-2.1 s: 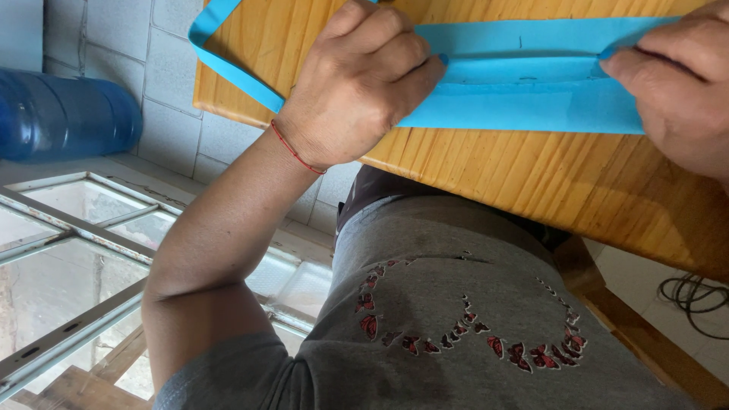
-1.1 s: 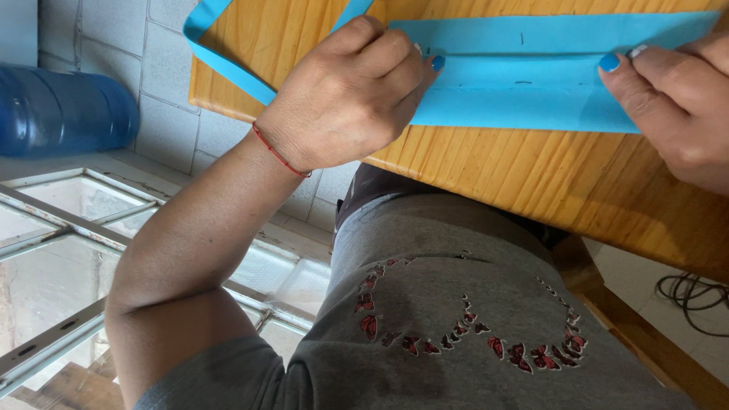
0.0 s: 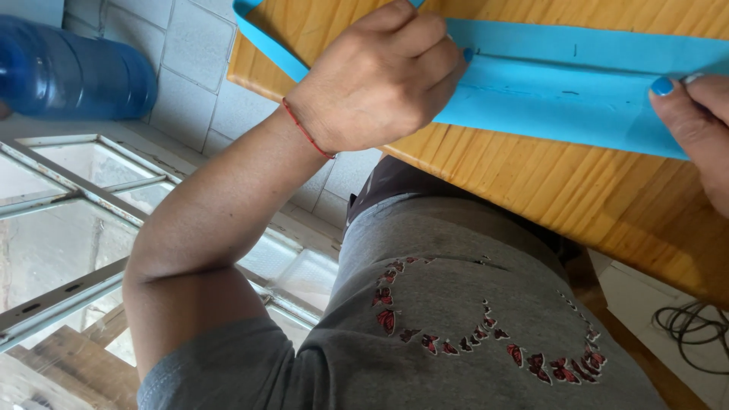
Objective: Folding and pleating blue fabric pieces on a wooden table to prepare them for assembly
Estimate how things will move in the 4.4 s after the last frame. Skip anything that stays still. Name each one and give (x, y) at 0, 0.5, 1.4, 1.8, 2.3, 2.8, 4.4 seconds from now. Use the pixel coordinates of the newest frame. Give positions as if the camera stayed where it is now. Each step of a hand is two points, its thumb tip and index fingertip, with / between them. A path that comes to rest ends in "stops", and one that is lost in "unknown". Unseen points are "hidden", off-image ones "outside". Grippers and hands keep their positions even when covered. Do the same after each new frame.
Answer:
rectangular blue fabric piece: (571, 87) (570, 86) (592, 89) (593, 82) (576, 87) (581, 87) (569, 106)
left hand: (462, 57)/(433, 75) (453, 68)/(434, 76) (443, 72)/(464, 63) (491, 120)/(445, 78) (501, 58)/(457, 60) (470, 56)/(478, 49) (560, 13)/outside

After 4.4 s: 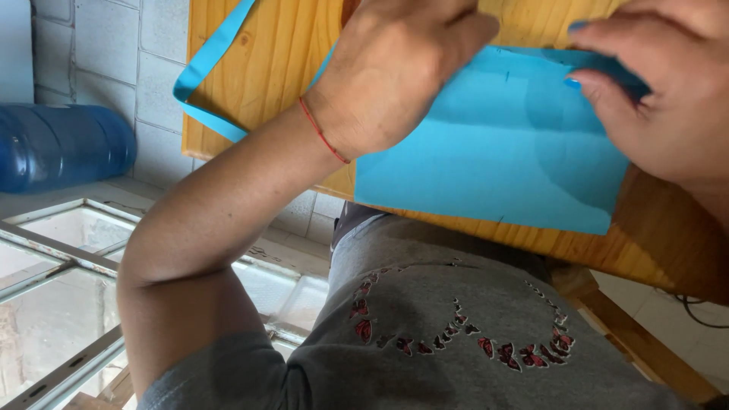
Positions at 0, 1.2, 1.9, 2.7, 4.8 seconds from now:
left hand: (467, 57)/(459, 44) (409, 32)/(396, 29) (397, 26)/(373, 52) (406, 36)/(405, 39) (380, 26)/(378, 40)
right hand: (577, 77)/(582, 27) (599, 64)/(614, 85) (594, 63)/(598, 29) (650, 76)/(631, 59) (670, 73)/(674, 84)

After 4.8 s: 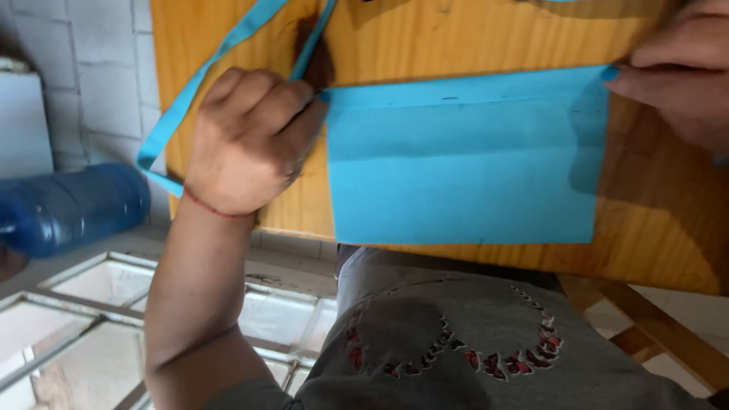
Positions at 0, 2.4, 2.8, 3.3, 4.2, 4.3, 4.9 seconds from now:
rectangular blue fabric piece: (465, 157) (464, 164) (461, 168) stops
left hand: (316, 97)/(320, 105) (360, 106)/(360, 81) (337, 94)/(360, 101) (358, 112)/(349, 117) (338, 128)/(341, 110) (335, 129)/(339, 115) (341, 130)/(348, 109)
right hand: (622, 75)/(628, 84) (564, 103)/(556, 41) (549, 92)/(544, 71) (554, 91)/(564, 58) (544, 93)/(602, 131) (543, 94)/(606, 132) (550, 91)/(608, 129)

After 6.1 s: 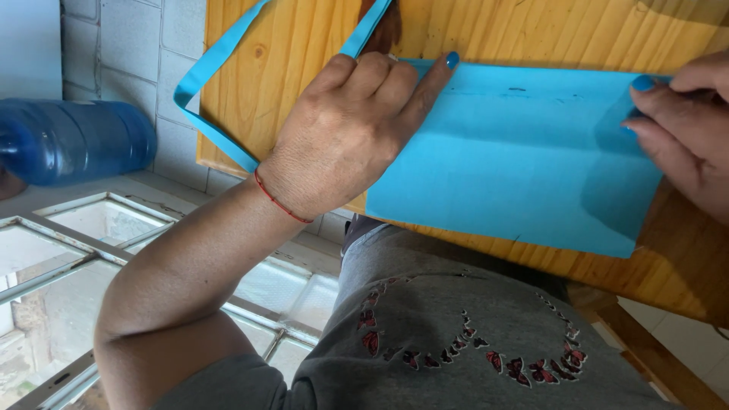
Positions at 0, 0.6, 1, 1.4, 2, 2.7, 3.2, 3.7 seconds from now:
rectangular blue fabric piece: (519, 154) (520, 152) (518, 151) (517, 150) (520, 149) (518, 151) (533, 147) (524, 144)
left hand: (408, 92)/(448, 56) (406, 93)/(448, 56) (406, 95)/(432, 55) (416, 89)/(435, 51) (411, 93)/(433, 53) (396, 97)/(432, 54) (388, 101)/(431, 51) (493, 26)/(479, 32)
right hand: (641, 139)/(644, 84) (630, 66)/(617, 20) (617, 83)/(527, 51) (612, 80)/(517, 49) (564, 58)/(666, 80) (688, 108)/(681, 60) unknown

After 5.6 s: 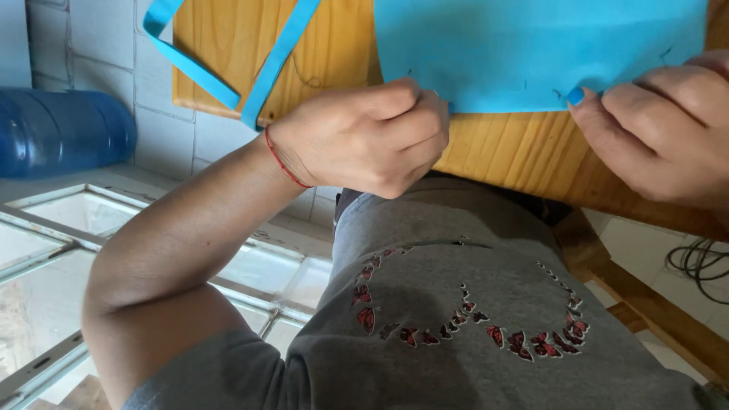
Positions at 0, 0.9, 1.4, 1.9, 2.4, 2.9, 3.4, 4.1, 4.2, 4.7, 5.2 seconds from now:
rectangular blue fabric piece: (535, 34) (517, 46) (463, 61) (493, 51) (503, 42) (505, 39) (498, 42) (502, 39) (502, 37) (504, 30) (502, 36)
left hand: (440, 142)/(432, 120) (372, 171)/(395, 135) (371, 172)/(386, 133) (440, 186)/(438, 124) (473, 223)/(483, 118) (486, 195)/(485, 117) (478, 202)/(472, 122) (416, 194)/(384, 122) (413, 193)/(382, 123) (390, 187)/(363, 126) (423, 218)/(412, 129)
right hand: (586, 100)/(599, 97) (622, 103)/(617, 90) unknown

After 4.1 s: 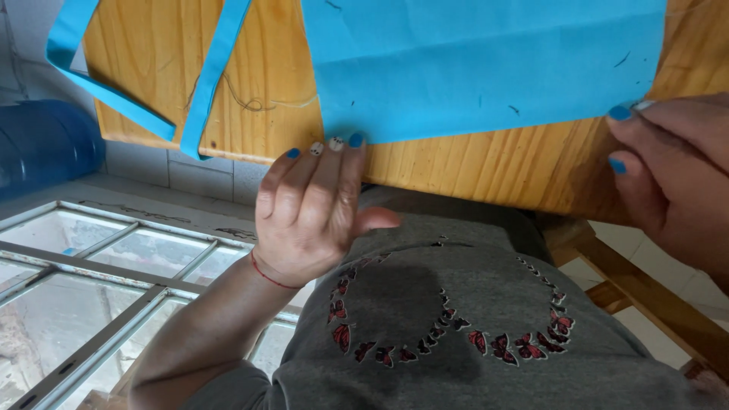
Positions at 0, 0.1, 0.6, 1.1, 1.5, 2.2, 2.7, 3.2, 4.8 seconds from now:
rectangular blue fabric piece: (484, 51) (484, 48) (486, 41) (483, 48) (483, 57) (483, 59) (482, 57) (484, 55) (428, 78)
left hand: (401, 224)/(359, 145) (397, 223)/(356, 146) (372, 218)/(336, 151) (410, 252)/(389, 157) (453, 131)/(438, 133) (428, 118)/(417, 139) (389, 141)/(396, 146) (353, 144)/(362, 148) (302, 139)/(303, 142)
right hand: (617, 169)/(617, 115) (631, 161)/(631, 113) (634, 145)/(639, 111) (632, 163)/(626, 123) (527, 94)/(500, 118) (544, 124)/(519, 126) (588, 137)/(560, 122) (612, 135)/(591, 116) unknown

